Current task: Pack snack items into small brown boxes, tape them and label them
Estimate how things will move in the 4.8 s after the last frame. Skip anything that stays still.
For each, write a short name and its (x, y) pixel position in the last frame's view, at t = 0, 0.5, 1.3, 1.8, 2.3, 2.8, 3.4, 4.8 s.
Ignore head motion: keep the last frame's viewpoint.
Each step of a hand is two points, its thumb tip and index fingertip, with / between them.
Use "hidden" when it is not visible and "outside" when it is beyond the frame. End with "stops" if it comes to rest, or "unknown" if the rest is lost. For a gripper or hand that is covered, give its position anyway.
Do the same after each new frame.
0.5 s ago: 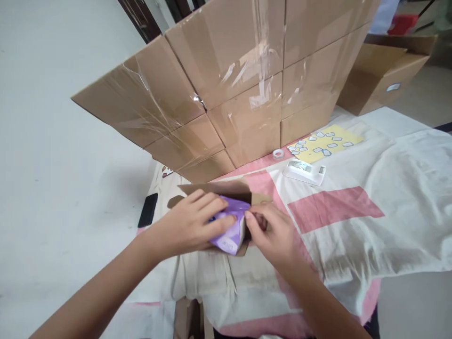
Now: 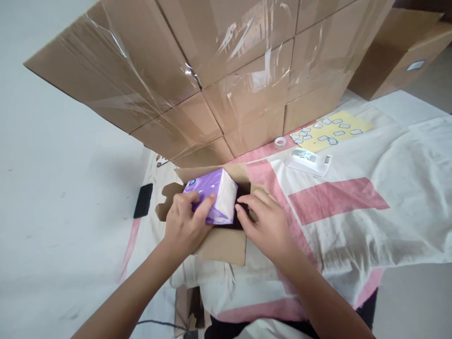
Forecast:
small brown cardboard box: (212, 215) (209, 223) (226, 225) (235, 227) (243, 217) (245, 216) (246, 216) (249, 219)
purple snack packet: (210, 197) (226, 211) (241, 227) (241, 227) hidden hidden hidden hidden
left hand: (210, 208)/(213, 196) (228, 224)/(237, 222) (182, 243)/(167, 221) (206, 227)/(177, 205) (246, 245)/(248, 209) (247, 236)/(249, 206) (247, 239)/(248, 206) (258, 246)/(251, 207)
right hand: (239, 207)/(237, 209) (254, 214)/(251, 222) (286, 266)/(255, 237) (290, 203)/(285, 176) (299, 225)/(284, 223) (330, 138)/(324, 151) (316, 144)/(323, 162) (317, 156)/(330, 165)

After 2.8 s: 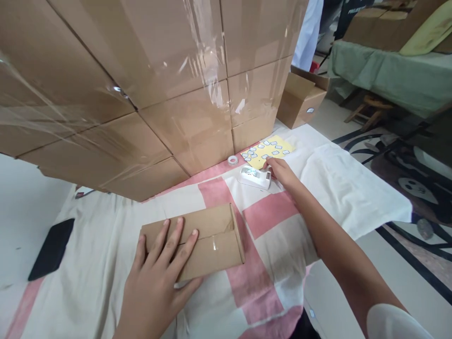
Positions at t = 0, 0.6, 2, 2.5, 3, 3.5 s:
left hand: (198, 266)/(197, 231) (198, 270)/(195, 231) (207, 277)/(197, 233) (208, 278)/(197, 234) (204, 269)/(195, 229) (207, 267)/(197, 226)
right hand: (267, 156)/(264, 167) (257, 161)/(264, 176) (259, 171)/(269, 179) (262, 175)/(270, 179) (265, 178)/(275, 183) (267, 178)/(274, 183)

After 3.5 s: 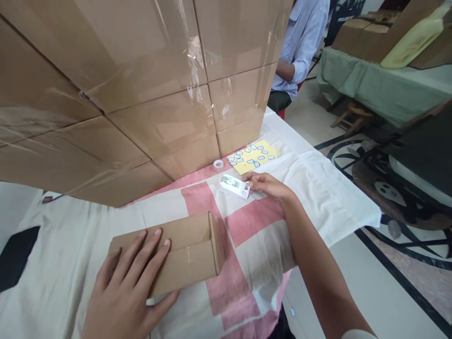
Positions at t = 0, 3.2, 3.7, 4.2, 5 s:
small brown cardboard box: (168, 254) hidden hidden hidden (161, 239)
right hand: (248, 187)/(256, 192) (246, 179)/(247, 182) (249, 174)/(251, 182) (244, 191)/(241, 178) (246, 194)/(240, 181)

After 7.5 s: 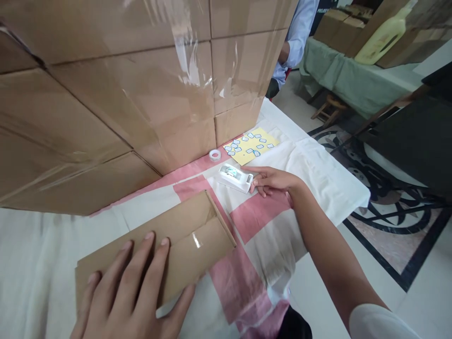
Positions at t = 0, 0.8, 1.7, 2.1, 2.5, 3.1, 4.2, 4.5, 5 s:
small brown cardboard box: (157, 254) (162, 271) (162, 271) (157, 270) (164, 256) (168, 250) (167, 259) (165, 258) (167, 253)
clear tape strip: hidden outside outside outside (104, 319) (133, 282) outside outside (71, 328)
right hand: (253, 185)/(240, 170) outside/(237, 316) unknown

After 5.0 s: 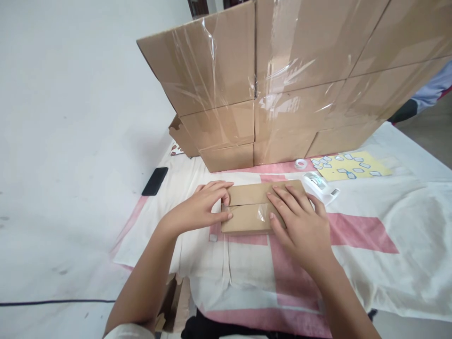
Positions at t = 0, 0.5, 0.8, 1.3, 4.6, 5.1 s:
yellow label sheet: (350, 166) (350, 166) (350, 166) (350, 166) (341, 169) (357, 164)
left hand: (232, 215)/(225, 209) (232, 202)/(227, 208) (227, 193)/(223, 199) (227, 211)/(223, 207) unknown
right hand: (273, 211)/(268, 194) (273, 211)/(267, 194) (272, 209)/(266, 191) (272, 208)/(267, 192) (383, 178)/(376, 178) (404, 178)/(405, 172)

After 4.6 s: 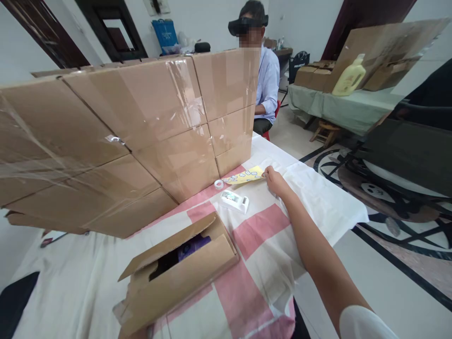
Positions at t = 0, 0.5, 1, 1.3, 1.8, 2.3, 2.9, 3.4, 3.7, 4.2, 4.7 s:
small brown cardboard box: hidden hidden (181, 268) (187, 258) (186, 260) (170, 260) (173, 257) (173, 258) (173, 256) (177, 255) (183, 251)
yellow label sheet: (244, 176) (250, 169) (254, 180) (252, 185) stops
small blue-edged white label: hidden (273, 168) (273, 166) (252, 176) (233, 220) (220, 236) (223, 233) stops
right hand: (266, 173)/(263, 174) (273, 170)/(273, 166) (272, 167)/(274, 163) (249, 178)/(249, 175) (231, 222)/(228, 220) (219, 239)/(213, 230) (219, 232)/(218, 224) (219, 230)/(219, 223) (220, 231)/(221, 222) (218, 224)/(221, 218) (219, 231)/(211, 226)

